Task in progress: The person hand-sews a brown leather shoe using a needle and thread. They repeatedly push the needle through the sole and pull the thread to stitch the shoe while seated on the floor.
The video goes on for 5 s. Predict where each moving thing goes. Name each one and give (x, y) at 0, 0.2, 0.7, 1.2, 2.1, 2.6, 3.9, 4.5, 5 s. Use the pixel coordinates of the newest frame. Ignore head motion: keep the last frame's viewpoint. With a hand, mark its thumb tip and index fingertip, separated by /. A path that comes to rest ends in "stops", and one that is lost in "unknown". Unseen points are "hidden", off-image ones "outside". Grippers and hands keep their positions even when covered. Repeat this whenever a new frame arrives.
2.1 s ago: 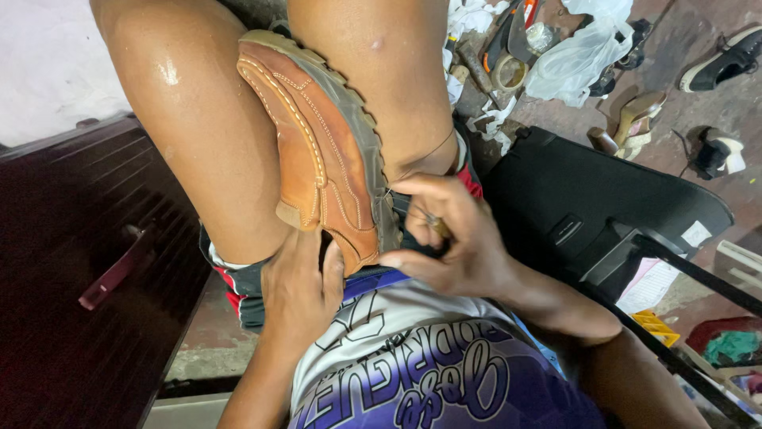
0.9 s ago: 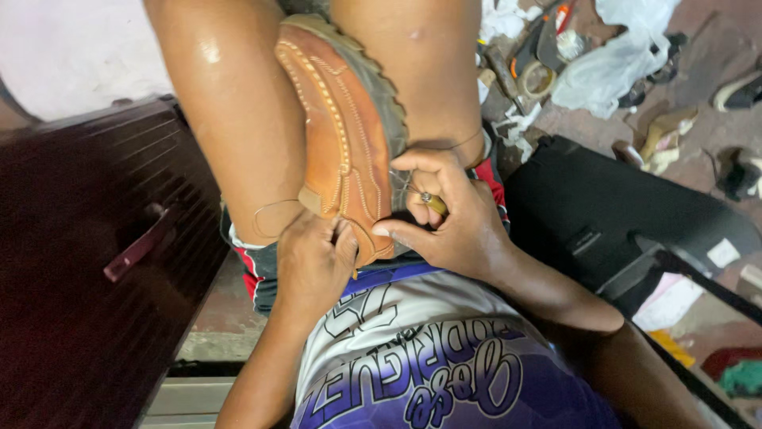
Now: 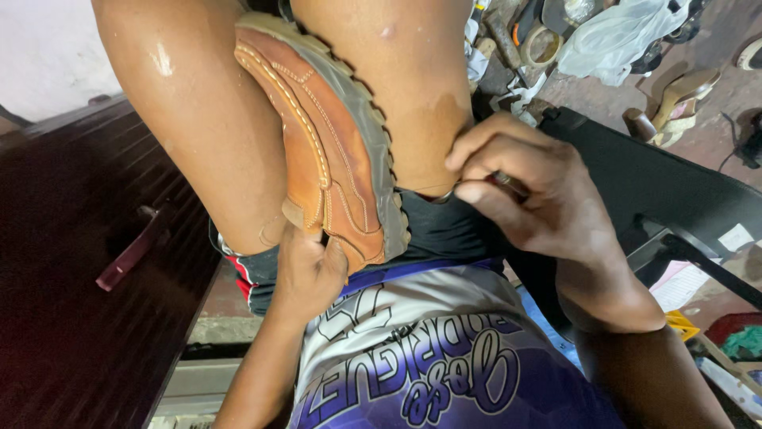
brown leather shoe: (336, 145) (333, 142) (335, 153) (331, 140) (327, 161) (331, 158) (362, 145) (333, 153) (331, 165)
wooden-handled stitching awl: (506, 181) (498, 181) (474, 180) (449, 179) (392, 210) (383, 208) (466, 184) (405, 189) (407, 188)
thin sewing thread: (429, 197) (413, 190) (465, 115) (393, 201) (433, 142) (437, 152) (450, 127) (464, 111) (454, 116)
left hand: (341, 231)/(345, 201) (353, 224)/(361, 214) (356, 221)/(358, 204) (368, 258)/(364, 222) (350, 237)/(351, 219) (367, 233)/(356, 209) (319, 263)/(286, 222) (311, 243)/(324, 232) (333, 241)/(347, 244)
right hand: (455, 181)/(471, 185) (491, 161)/(476, 177) (426, 148)/(441, 177) (470, 153)/(436, 167) (413, 224)/(384, 200) (422, 232)/(390, 202) (446, 194)/(439, 179) (410, 196)/(410, 184) (408, 207)/(403, 198)

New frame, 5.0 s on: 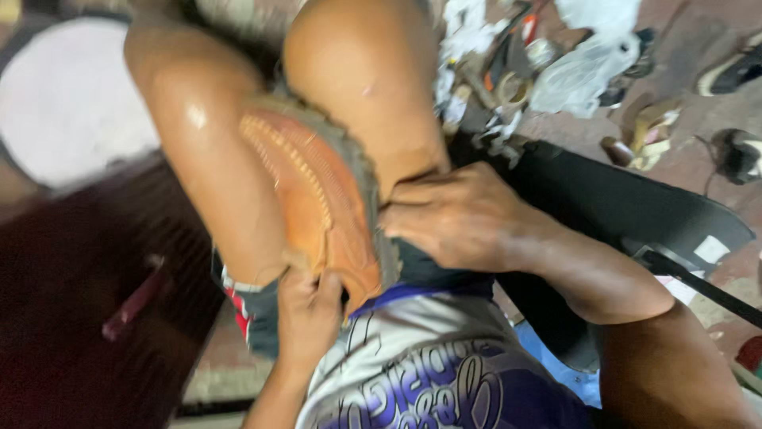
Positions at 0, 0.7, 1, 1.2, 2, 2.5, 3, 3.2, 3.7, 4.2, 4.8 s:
brown leather shoe: (324, 200) (316, 203) (323, 199) (328, 197) (317, 171) (284, 193) (276, 206) (305, 179) (308, 177) (329, 184) (319, 188)
wooden-handled stitching awl: (392, 216) (395, 214) (396, 214) (402, 218) (427, 235) (445, 248) hidden hidden hidden (434, 246) (403, 235)
thin sewing thread: (430, 150) (421, 156) (400, 207) (413, 200) (419, 248) (404, 250) (343, 250) (458, 169) (393, 250) (431, 186) (428, 175)
left hand: (331, 270)/(344, 272) (335, 264)/(343, 257) (338, 265)/(347, 251) (334, 280)/(338, 274) (393, 238)/(391, 230) (384, 280)/(373, 218) (390, 291)/(330, 217) (412, 272)/(373, 194) (407, 272)/(358, 194) (326, 279)/(323, 261) (212, 301)/(205, 322)
right hand: (393, 232)/(388, 224) (393, 247)/(387, 225) (389, 235)/(442, 203) (428, 192)/(478, 180) (420, 284)/(441, 235) (416, 268)/(419, 258) (504, 97)/(501, 94) outside (408, 235)/(399, 202) (400, 275)/(404, 203) (353, 264)/(373, 210)

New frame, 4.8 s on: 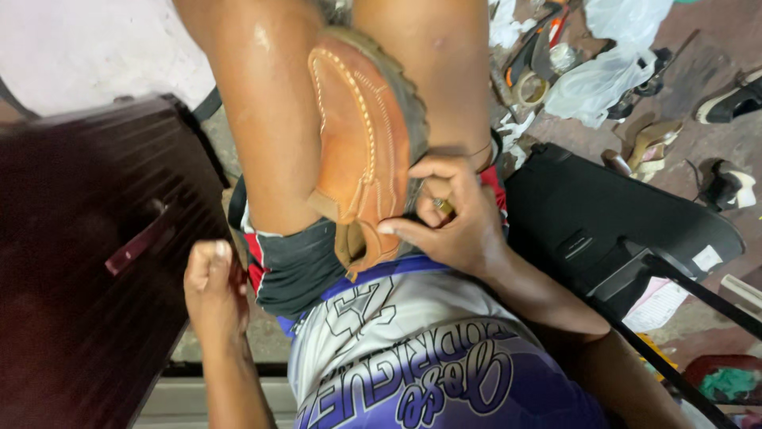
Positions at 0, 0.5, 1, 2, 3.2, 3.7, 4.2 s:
brown leather shoe: (367, 143) (375, 142) (361, 154) (367, 146) (365, 156) (361, 142) (362, 161)
wooden-handled stitching awl: (443, 206) (455, 206) (453, 189) (425, 201) (470, 206) (456, 202) hidden
thin sewing thread: (474, 153) (483, 151) (415, 199) (468, 143) (482, 137) (472, 129) (474, 140)
left hand: (222, 247)/(212, 267) (376, 232)/(369, 231) (352, 226)/(350, 238) (375, 231)/(380, 215) (382, 236)/(385, 202) (381, 235)/(382, 210) (366, 239)/(371, 206)
right hand: (385, 229)/(418, 176) (403, 229)/(428, 170) (440, 239)/(451, 152) (395, 186)/(407, 189) (429, 204)/(445, 202) (424, 199)/(439, 195) (470, 189)/(453, 189)

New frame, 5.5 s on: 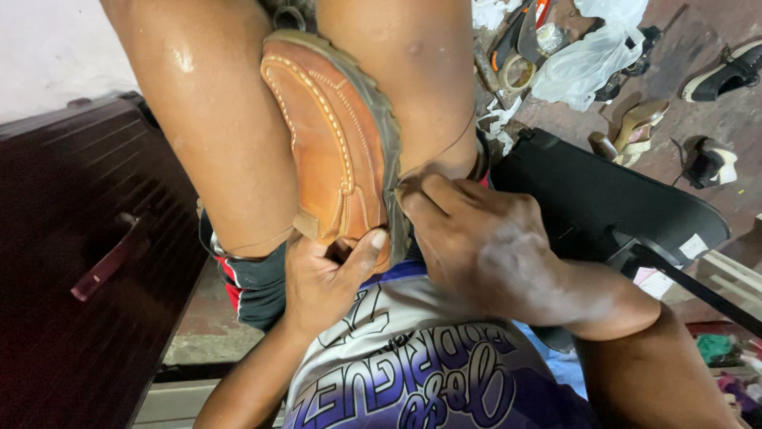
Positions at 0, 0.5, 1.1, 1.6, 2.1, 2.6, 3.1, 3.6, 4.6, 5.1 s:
brown leather shoe: (339, 149) (351, 157) (355, 158) (339, 167) (340, 170) (338, 166) (333, 165) (331, 135) stops
wooden-handled stitching awl: hidden (428, 199) (453, 197) (403, 200) (402, 199) (403, 195) hidden hidden hidden hidden
thin sewing thread: (443, 150) (276, 260) (289, 257) (458, 128) (458, 126) (448, 134) (432, 172) (447, 146) (436, 163) (433, 156)
left hand: (378, 236)/(372, 231) (212, 275)/(234, 278) (289, 279)/(280, 275) (326, 233)/(339, 248) (352, 236)/(358, 212) (344, 242)/(356, 226) (297, 268)/(297, 251) (424, 211)/(422, 198) (435, 251)/(397, 155) (442, 237)/(389, 139)
right hand: (414, 220)/(414, 205) (419, 204)/(426, 197) (424, 199)/(422, 187) (411, 212)/(413, 199) (406, 209)/(416, 195) (404, 206)/(435, 193) (463, 173)/(523, 161) (442, 209)/(498, 187) (546, 92)/(535, 99) (496, 161)/(486, 139)

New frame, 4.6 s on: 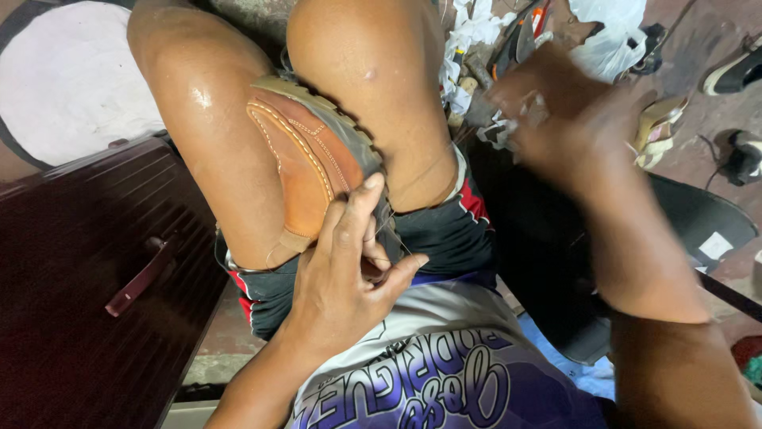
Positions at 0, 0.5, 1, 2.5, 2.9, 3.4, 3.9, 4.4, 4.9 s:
brown leather shoe: (316, 161) (310, 157) (318, 182) (325, 178) (321, 176) (315, 171) (304, 168) (323, 190) (323, 190)
wooden-handled stitching awl: hidden hidden (447, 212) (412, 200) (404, 214) (375, 224) (379, 208) (454, 184) (368, 221)
thin sewing thread: (419, 176) (414, 170) (397, 186) (388, 213) (380, 211) (410, 155) (407, 143) (417, 156) (415, 159)
left hand: (419, 261)/(369, 174) (422, 248)/(357, 160) (308, 280)/(316, 262) (324, 246)/(328, 252) (334, 252)/(346, 236) (340, 248)/(347, 233) (346, 262)/(347, 239) (327, 252)/(324, 212) (330, 253)/(328, 212)
right hand: (528, 99)/(519, 107) (484, 170)/(472, 150) (428, 240)/(417, 178) (395, 250)/(401, 163) (410, 223)/(422, 214) (332, 218)/(357, 219) (341, 204)/(362, 205) (450, 186)/(433, 172) (401, 235)/(375, 216)

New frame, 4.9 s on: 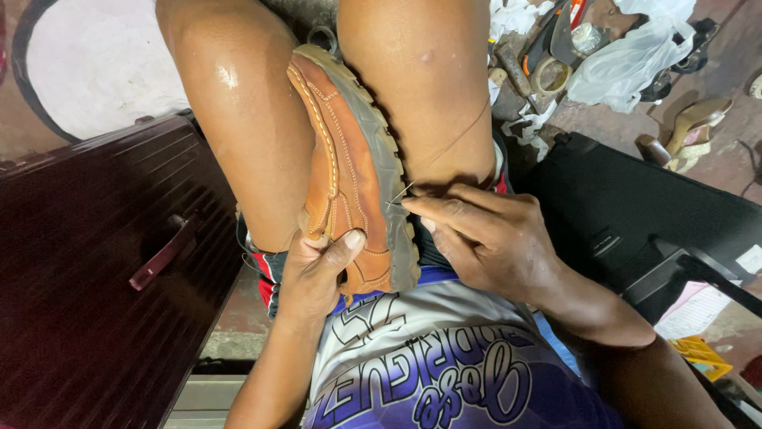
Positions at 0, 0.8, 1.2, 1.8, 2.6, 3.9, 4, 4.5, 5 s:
brown leather shoe: (354, 173) (347, 150) (359, 157) (367, 151) (352, 170) (350, 166) (352, 165) (348, 137) (322, 148)
wooden-handled stitching awl: (402, 205) (430, 199) (444, 196) (453, 189) (407, 195) (498, 152) (518, 176) (504, 197) (489, 218)
thin sewing thread: (450, 148) (460, 131) (233, 258) (268, 241) (458, 129) (441, 168) (437, 166) (461, 128) (423, 217)
left hand: (356, 237)/(355, 196) (382, 226)/(379, 223) (186, 259)/(214, 267) (310, 257)/(298, 254) (351, 228)/(364, 238) (320, 262)/(321, 243) (300, 245)/(283, 234) (425, 211)/(417, 203) (375, 248)/(378, 182)
right hand: (434, 222)/(411, 199) (407, 203)/(405, 191) (420, 191)/(426, 186) (423, 191)/(425, 182) (420, 205)/(417, 192) (479, 159)/(533, 151) (477, 174)/(536, 172) (440, 224)/(486, 202) (454, 240)/(462, 227)

